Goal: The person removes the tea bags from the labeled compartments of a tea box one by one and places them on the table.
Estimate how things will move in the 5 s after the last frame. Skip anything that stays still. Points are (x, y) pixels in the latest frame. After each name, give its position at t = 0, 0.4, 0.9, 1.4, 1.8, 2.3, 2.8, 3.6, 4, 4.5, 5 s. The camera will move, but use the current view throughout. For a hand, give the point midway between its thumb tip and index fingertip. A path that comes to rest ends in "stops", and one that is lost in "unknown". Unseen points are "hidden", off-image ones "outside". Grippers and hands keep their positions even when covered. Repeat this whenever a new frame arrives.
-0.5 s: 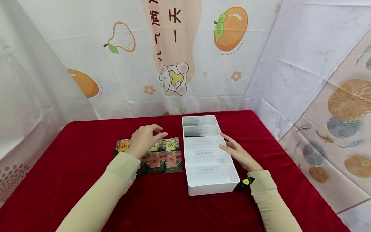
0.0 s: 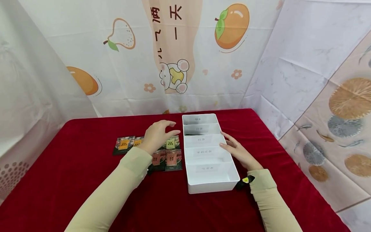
white and black tea bag: hidden hidden hidden (198, 135) (198, 134) (198, 133) (195, 126) (188, 125) (179, 127) (166, 134) (151, 144)
left hand: (176, 129) (186, 132) (191, 137) (191, 138) (191, 136) (192, 134) (189, 124) (179, 118) (170, 119) (157, 127) (142, 138)

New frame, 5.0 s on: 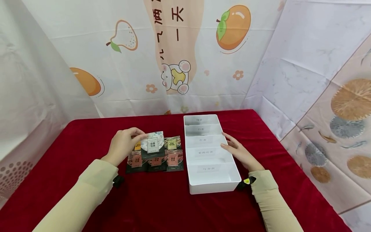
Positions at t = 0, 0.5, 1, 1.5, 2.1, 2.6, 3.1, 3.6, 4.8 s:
white and black tea bag: (152, 144) (139, 151) (129, 155) (124, 159) (121, 161) stops
left hand: (143, 138) (129, 144) (121, 148) (117, 153) (113, 156) (119, 147) (133, 137) (151, 131) (189, 133)

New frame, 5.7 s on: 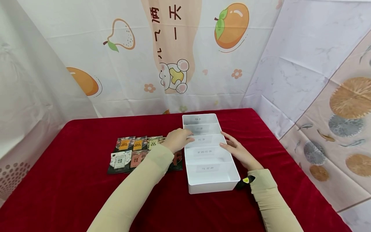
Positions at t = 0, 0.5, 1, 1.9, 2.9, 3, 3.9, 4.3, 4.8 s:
white and black tea bag: hidden (198, 135) (198, 133) (198, 128) (183, 141) (181, 142) (168, 161) (169, 169) (170, 177)
left hand: (193, 139) (193, 138) (192, 137) (189, 127) (174, 133) (173, 133) (160, 152) (162, 160) (161, 170)

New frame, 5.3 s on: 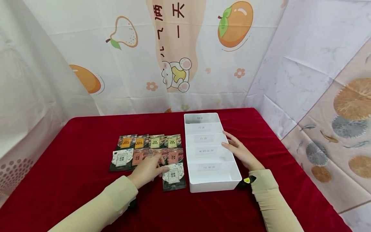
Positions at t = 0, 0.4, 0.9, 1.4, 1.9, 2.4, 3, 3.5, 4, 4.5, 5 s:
green and black tea bag: hidden hidden hidden hidden hidden hidden hidden hidden hidden (195, 119) (184, 127)
left hand: (165, 169) (167, 161) (177, 140) (186, 122) (190, 120) (194, 125) (193, 128) (195, 125) unknown

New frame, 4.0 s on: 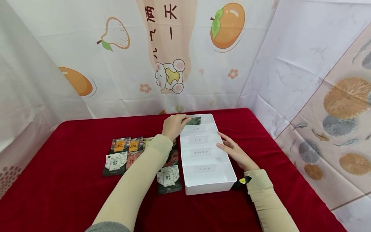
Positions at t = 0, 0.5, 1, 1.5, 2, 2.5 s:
green and black tea bag: hidden (189, 120) (179, 128) (166, 151) (156, 165) (152, 176)

